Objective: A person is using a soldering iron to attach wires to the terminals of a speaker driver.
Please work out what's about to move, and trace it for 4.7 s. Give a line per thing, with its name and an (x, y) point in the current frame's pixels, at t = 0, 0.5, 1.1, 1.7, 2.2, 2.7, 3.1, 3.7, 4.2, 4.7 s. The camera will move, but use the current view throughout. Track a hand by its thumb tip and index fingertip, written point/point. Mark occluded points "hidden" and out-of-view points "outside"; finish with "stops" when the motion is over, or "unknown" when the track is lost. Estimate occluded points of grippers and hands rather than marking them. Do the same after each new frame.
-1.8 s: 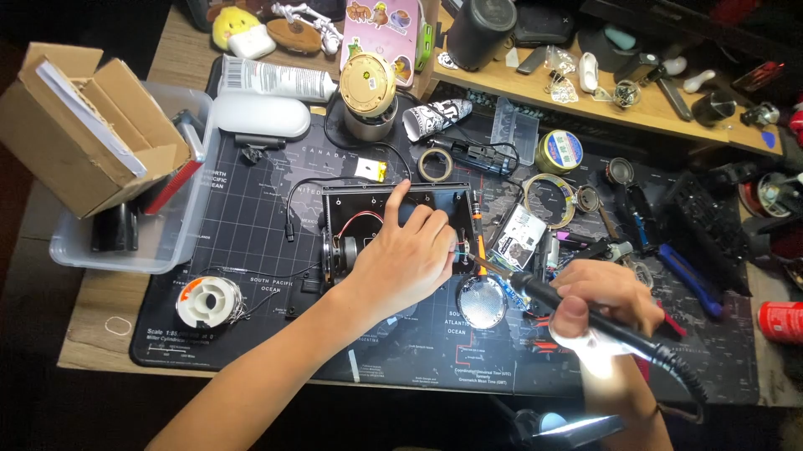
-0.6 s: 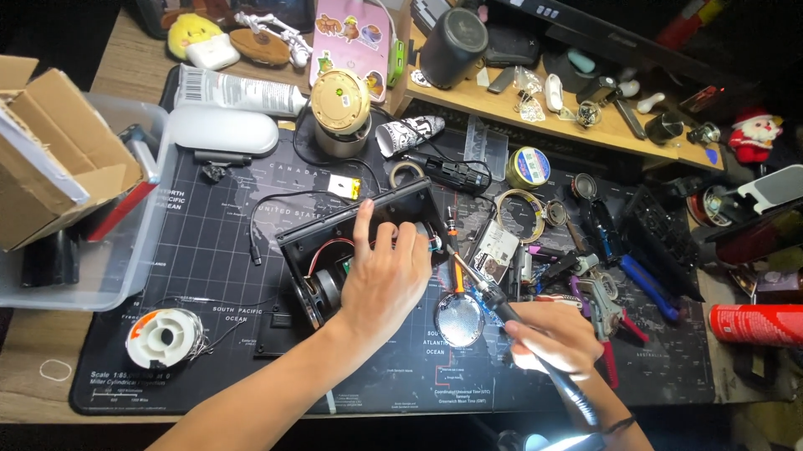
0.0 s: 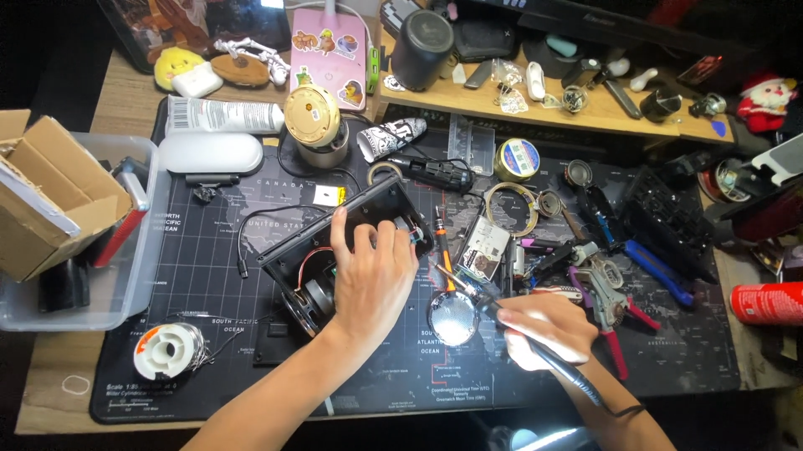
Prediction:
black soldering iron: (504, 317) (516, 315) (500, 308) (502, 308) (529, 314) (505, 308) (504, 310) (499, 307) stops
black speaker housing: (345, 256) (342, 242) (360, 255) (357, 242) (345, 232) (351, 235) (355, 251) stops
left hand: (403, 238)/(394, 245) (402, 248)/(404, 236) (413, 247)/(410, 246) (413, 247)/(410, 241) (398, 233)/(397, 237) (415, 241)/(411, 238) (411, 246)/(412, 242) (402, 251)/(415, 244) (401, 249)/(414, 240) (412, 234)/(406, 224)
right hand: (505, 311)/(506, 313) (510, 325)/(504, 318) (488, 306)/(485, 304) (497, 317)/(499, 302) (526, 297)/(523, 297) (507, 313)/(499, 301) (492, 313)/(493, 312) (490, 311)/(485, 305) stops

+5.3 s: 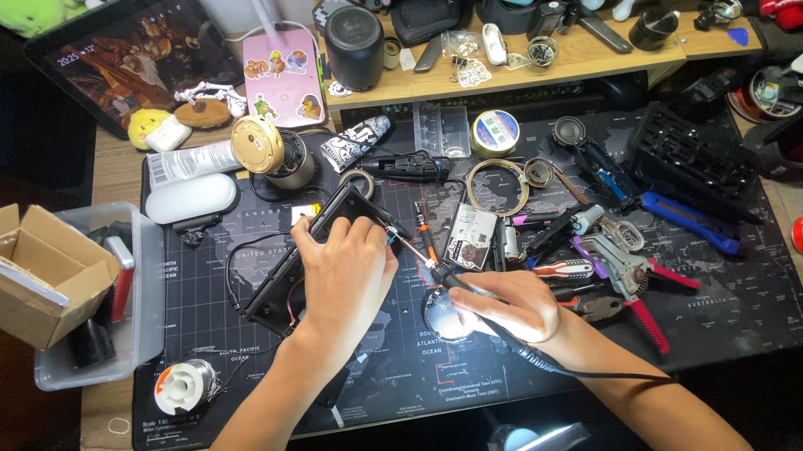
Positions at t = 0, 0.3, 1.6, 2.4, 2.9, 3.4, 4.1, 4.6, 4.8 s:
black soldering iron: (467, 297) (464, 295) (460, 301) (465, 302) (488, 293) (486, 295) (455, 304) stops
left hand: (388, 245)/(378, 233) (385, 243)/(377, 233) (381, 247)/(375, 239) (379, 251)/(375, 245) (381, 255)/(378, 245) (380, 248)/(380, 242) (370, 238)/(369, 241) (370, 242)/(369, 247) (369, 241)/(370, 248)
right hand: (467, 307)/(452, 296) (469, 307)/(452, 295) (448, 307)/(447, 298) (459, 312)/(455, 300) (479, 301)/(482, 300) (481, 301)/(482, 299) (454, 318)/(445, 305) (447, 312)/(440, 300) (448, 313)/(441, 299)

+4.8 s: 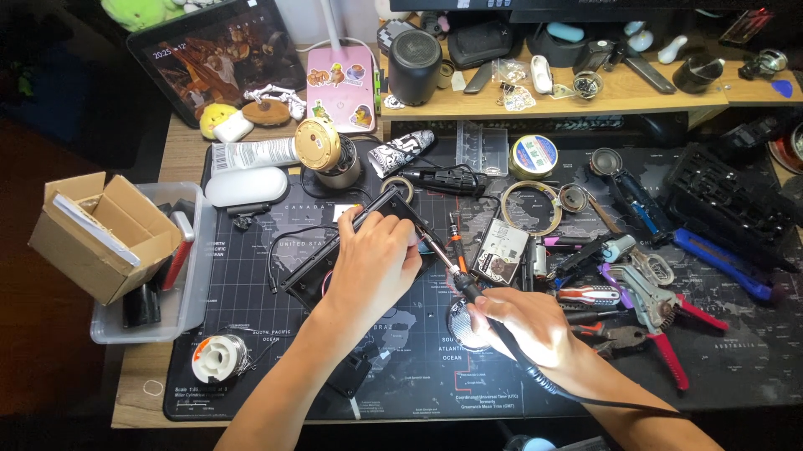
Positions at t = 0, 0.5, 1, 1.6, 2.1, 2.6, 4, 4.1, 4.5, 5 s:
black soldering iron: (483, 306) (484, 305) (483, 306) (483, 306) (477, 308) (480, 307) (544, 290) (546, 291) (556, 286) (561, 281)
black speaker housing: (353, 254) (354, 255) (353, 255) (353, 256) (353, 257) (354, 255) (366, 273) stops
left hand: (409, 243)/(409, 249) (410, 244)/(409, 249) (409, 243)/(408, 248) (410, 246)/(409, 250) (411, 245)/(409, 251) (412, 245)/(410, 251) (386, 241)/(385, 236) (383, 242)/(381, 236) (390, 250)/(384, 243) (386, 264)/(386, 244)
right hand: (478, 318)/(475, 303) (478, 320)/(477, 303) (479, 319)/(478, 307) (486, 318)/(476, 307) (464, 318)/(468, 311) (463, 315)/(468, 306) (527, 290)/(530, 278) (527, 286)/(531, 274) (531, 275)/(536, 266) (538, 270)/(545, 265)

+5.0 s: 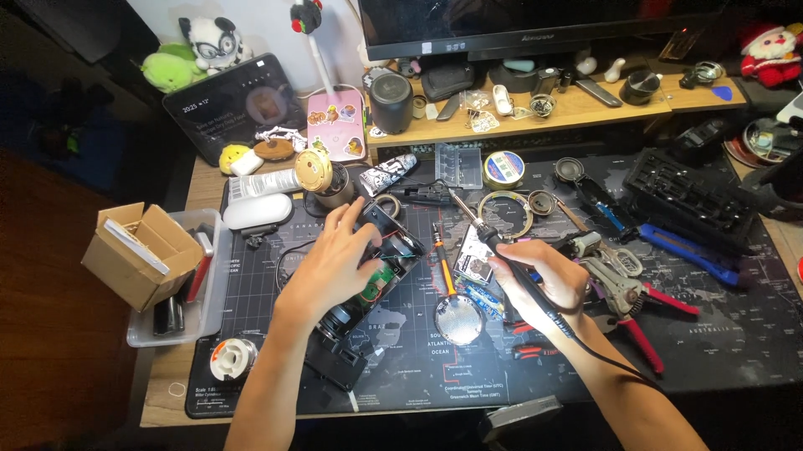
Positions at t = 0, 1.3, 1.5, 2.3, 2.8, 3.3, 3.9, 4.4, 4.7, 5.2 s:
black soldering iron: (512, 263) (610, 260) (766, 300) outside hidden hidden hidden hidden hidden hidden
black speaker housing: (359, 276) (358, 265) (358, 260) (366, 248) (382, 278) (371, 275) (364, 275) (357, 278) (361, 280) (371, 284)
small round speaker driver: (403, 248) (387, 254) (386, 254) (389, 246) (397, 247) (409, 248) (403, 250) (398, 247) (407, 254) (415, 262)
left hand: (375, 267)/(374, 249) (373, 262)/(366, 252) (362, 261)/(356, 252) (357, 261)/(349, 262) (387, 265)/(382, 261) (374, 266)/(376, 258) (369, 262)/(368, 257) (359, 251)/(366, 250) (358, 248)/(362, 244) (338, 287)/(343, 279)
right hand: (494, 256)/(496, 250) (590, 246)/(588, 243) (772, 279)/(730, 285) outside (792, 190)/(790, 196) unknown

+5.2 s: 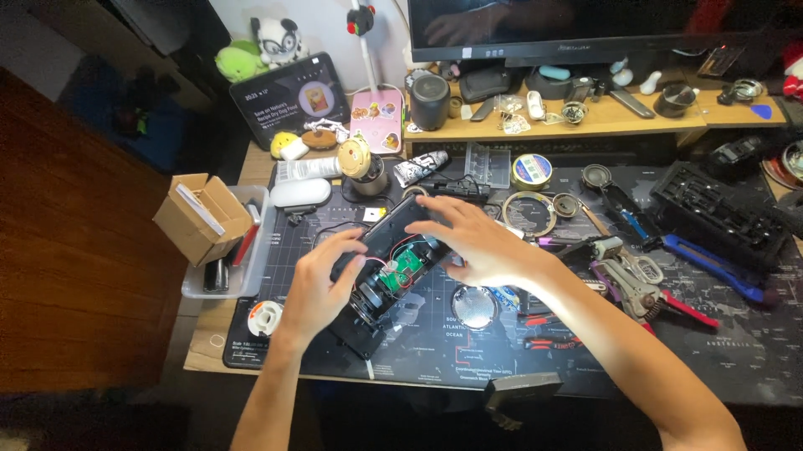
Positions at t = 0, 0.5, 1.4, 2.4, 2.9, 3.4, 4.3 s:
small round speaker driver: (434, 243) (439, 237) (442, 244) (438, 238) (473, 192) (464, 208) (462, 211)
left hand: (363, 259)/(369, 253) (400, 333)/(384, 261) (376, 307)/(351, 235) (375, 307)/(348, 237) (378, 308)/(352, 240) (378, 305)/(351, 236) (378, 301)/(349, 234)
right hand: (455, 266)/(411, 225) (452, 258)/(427, 213) (451, 266)/(430, 227) (455, 263)/(435, 218) (483, 177)/(448, 183) (472, 193)/(435, 192) (466, 197)/(431, 201)

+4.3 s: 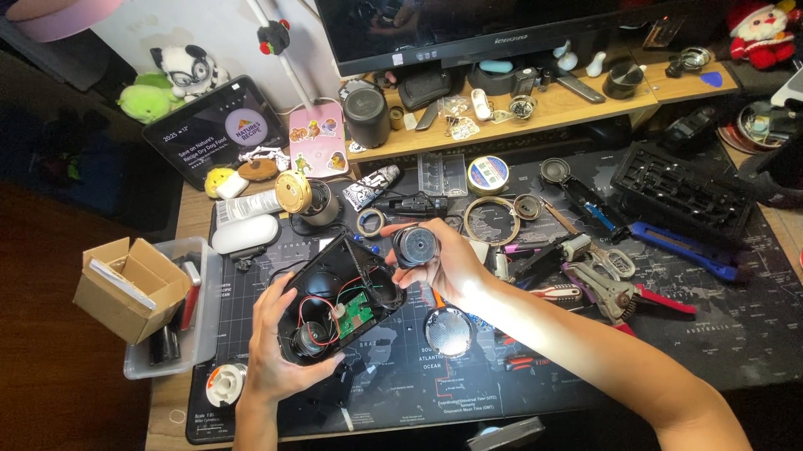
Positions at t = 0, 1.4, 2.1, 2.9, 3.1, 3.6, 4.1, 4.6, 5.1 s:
black speaker housing: (336, 298) (335, 297) (294, 294) (346, 230) (333, 237) (309, 299) (316, 310) (317, 282) (332, 285)
small round speaker driver: (415, 246) (413, 226) (391, 270) (396, 268) stops
orange and black screwdriver: (437, 294) (437, 294) (437, 294) (437, 294) (437, 294) (437, 294) (437, 294) (437, 294) (424, 276)
left hand: (341, 354)/(294, 291) (340, 355)/(291, 293) (316, 339)/(242, 305) (297, 305)/(189, 244) (267, 265)/(237, 220) (292, 351)/(256, 262) (362, 345)/(302, 293) (379, 306)/(357, 285) (392, 305)/(385, 275)
right hand: (419, 226)/(383, 235) (396, 250)/(384, 211) (397, 303)/(368, 262) (414, 237)/(406, 208) (394, 264)/(396, 233) (410, 224)/(402, 177) (408, 254)/(391, 240) (431, 293)/(423, 288) (436, 299)/(433, 296)

